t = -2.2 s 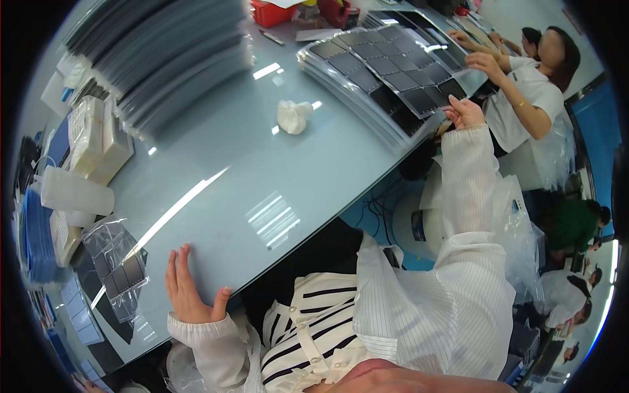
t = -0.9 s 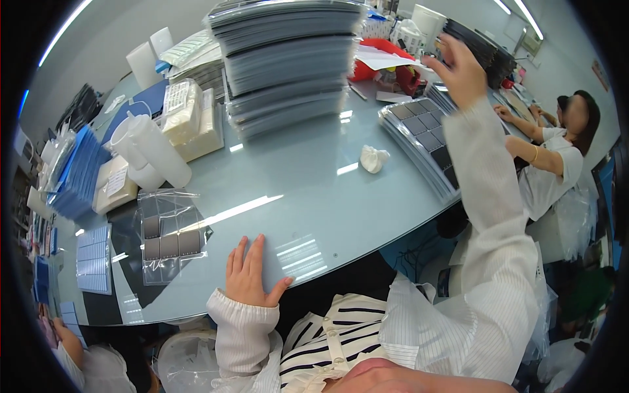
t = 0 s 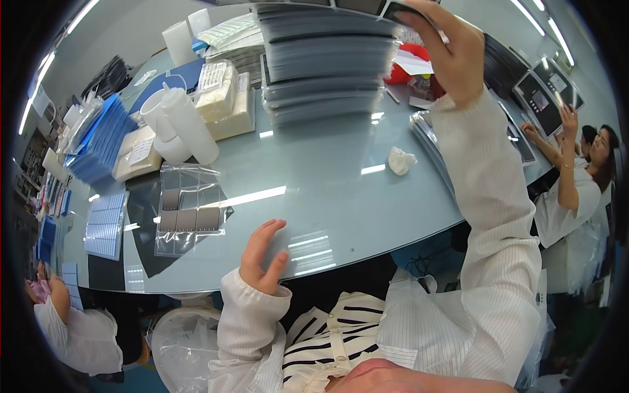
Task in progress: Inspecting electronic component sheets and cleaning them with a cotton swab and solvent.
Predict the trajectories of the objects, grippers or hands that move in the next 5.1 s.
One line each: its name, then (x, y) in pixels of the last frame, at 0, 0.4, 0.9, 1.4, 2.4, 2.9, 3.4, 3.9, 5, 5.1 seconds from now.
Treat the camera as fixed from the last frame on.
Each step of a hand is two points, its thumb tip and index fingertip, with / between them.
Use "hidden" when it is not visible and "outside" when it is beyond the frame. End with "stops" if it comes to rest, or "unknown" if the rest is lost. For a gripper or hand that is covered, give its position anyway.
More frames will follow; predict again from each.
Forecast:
clear sheet of dark display panels: (339, 5) (287, 228) (326, 264) (349, 269) (350, 245) (349, 261) (349, 246) (327, 261) (346, 266) (348, 266)
single dark display panel with black border: hidden (294, 184) (289, 219) (306, 256) (312, 260) (318, 278) (313, 259) (280, 272) (259, 283) (257, 283)
left hand: (290, 257)/(277, 219) (237, 250)/(270, 218) (243, 272)/(278, 238) (284, 257)/(292, 242) (285, 257)/(279, 234) (315, 288)/(309, 279) (310, 272)/(304, 267) (321, 269)/(248, 224) (282, 270)/(283, 273) (282, 273)/(283, 275)
right hand: (415, 17)/(407, 2) (371, 255)/(357, 253) (396, 200)/(388, 199) (389, 200)/(380, 202) (415, 201)/(408, 202) (381, 209)/(376, 214) (396, 197)/(390, 198) (389, 232)/(385, 230) (406, 227)/(404, 234) (409, 225)/(407, 234)

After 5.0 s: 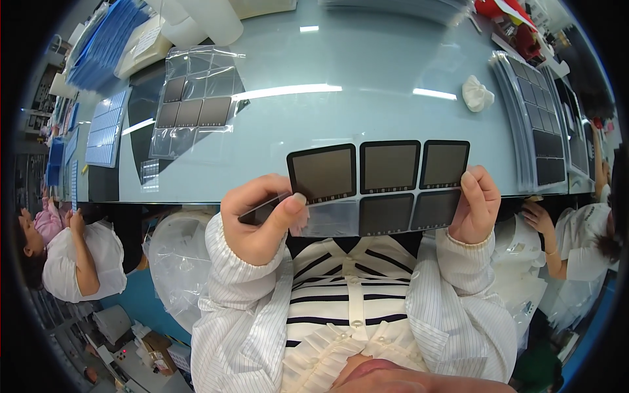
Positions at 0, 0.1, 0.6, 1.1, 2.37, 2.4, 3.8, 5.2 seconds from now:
clear sheet of dark display panels: (383, 204) (386, 205) (382, 207) (361, 211) (328, 199) (329, 198) (339, 161) (364, 147)
single dark display panel with black border: (261, 211) (258, 211) (243, 214) (217, 212) (188, 195) (188, 194) (215, 199) (237, 201)
left hand: (296, 197)/(298, 200) (295, 202)/(296, 202) (281, 200)/(284, 202) (248, 199)/(254, 196) (207, 177)/(219, 172) (205, 177)/(219, 171) (238, 197)/(247, 183) (267, 196)/(267, 193)
right hand: (468, 178)/(462, 187) (471, 178)/(466, 188) (474, 185)/(467, 194) (455, 192)/(449, 202) (432, 187)/(425, 188) (433, 185)/(425, 186) (466, 137)/(459, 112) (498, 85)/(487, 58)

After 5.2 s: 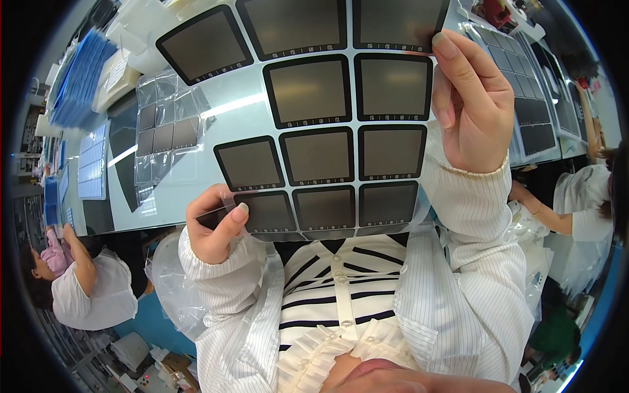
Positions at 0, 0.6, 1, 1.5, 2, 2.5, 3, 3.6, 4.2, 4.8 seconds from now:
clear sheet of dark display panels: (317, 147) (366, 146) (387, 135) (389, 97) (360, 93) (346, 95) (326, 103) (330, 93) (331, 87) (315, 88)
single dark display panel with black border: (213, 217) (248, 227) (260, 226) (251, 226) (227, 224) (216, 223) (199, 213) (197, 211) (205, 218) (190, 214)
left hand: (240, 209)/(241, 205) (281, 220)/(283, 210) (294, 229)/(296, 209) (282, 219)/(286, 209) (254, 216)/(260, 201) (238, 215)/(245, 200) (216, 203)/(222, 185) (209, 202)/(216, 175) (227, 211)/(219, 174) (210, 207)/(203, 172)
right hand: (455, 55)/(438, 28) (486, 60)/(475, 39) (503, 61)/(486, 38) (530, 46)/(513, 19) (518, 35)/(496, 4) (488, 10)/(470, 5) (460, 34)/(439, 31) (475, 40)/(455, 36) (477, 19)/(458, 14) (456, 23)/(440, 22)

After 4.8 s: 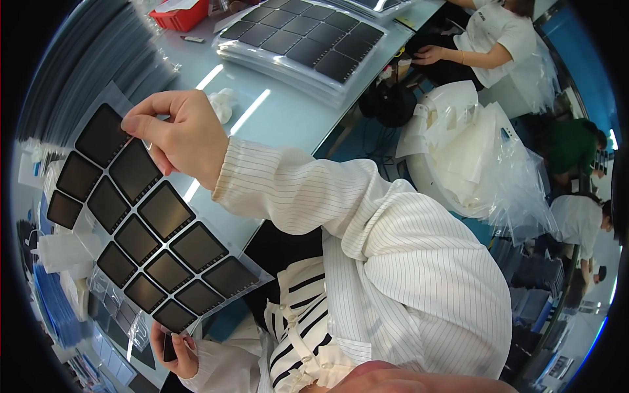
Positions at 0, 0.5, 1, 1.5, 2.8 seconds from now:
right hand: (131, 124)/(129, 134) (137, 122)/(135, 132) (139, 119)/(134, 129) (135, 120)/(134, 129) (139, 112)/(136, 120)

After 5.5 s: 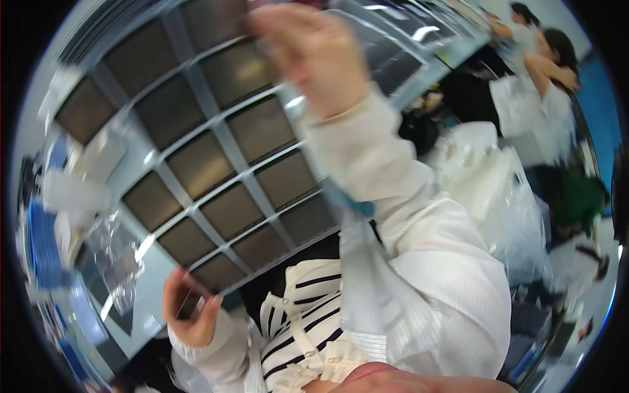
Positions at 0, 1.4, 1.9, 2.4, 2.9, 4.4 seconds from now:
clear sheet of dark display panels: (200, 164) (194, 283) (219, 246) (233, 250) (223, 249) (226, 244)
single dark display panel with black border: (190, 304) (119, 311) (142, 282) (143, 286) (135, 283) (146, 279)
left hand: (217, 304)/(177, 266) (108, 285)/(111, 269) (134, 260)/(145, 247) (133, 262)/(141, 248) (130, 266)/(126, 248) (141, 262)/(127, 246)
right hand: (270, 18)/(254, 30) (425, 101)/(408, 92) (326, 188)/(303, 135) (276, 181)/(268, 182) (257, 178)/(254, 179) (272, 187)/(268, 187)

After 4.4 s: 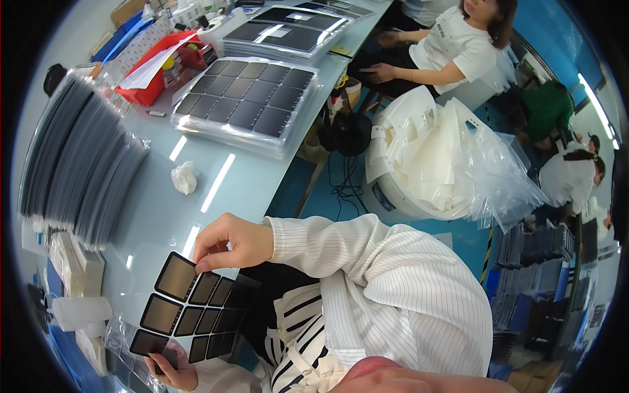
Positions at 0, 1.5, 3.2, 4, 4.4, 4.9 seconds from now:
clear sheet of dark display panels: (203, 317) (199, 328) (208, 332) (171, 294) (156, 298) (129, 283)
single dark display panel with black border: (163, 363) (169, 375) (171, 377) (180, 370) (172, 374) (176, 375)
left hand: (153, 351)/(138, 342) (157, 364)/(153, 350) (156, 368)/(155, 353) (178, 355)/(172, 344) (169, 359)/(161, 344) (175, 360)/(162, 347)
right hand: (203, 271)/(203, 271) (197, 278)/(199, 278) (203, 288)/(198, 286) (140, 205)/(139, 199) (113, 198)/(117, 201) (85, 176)/(93, 185)

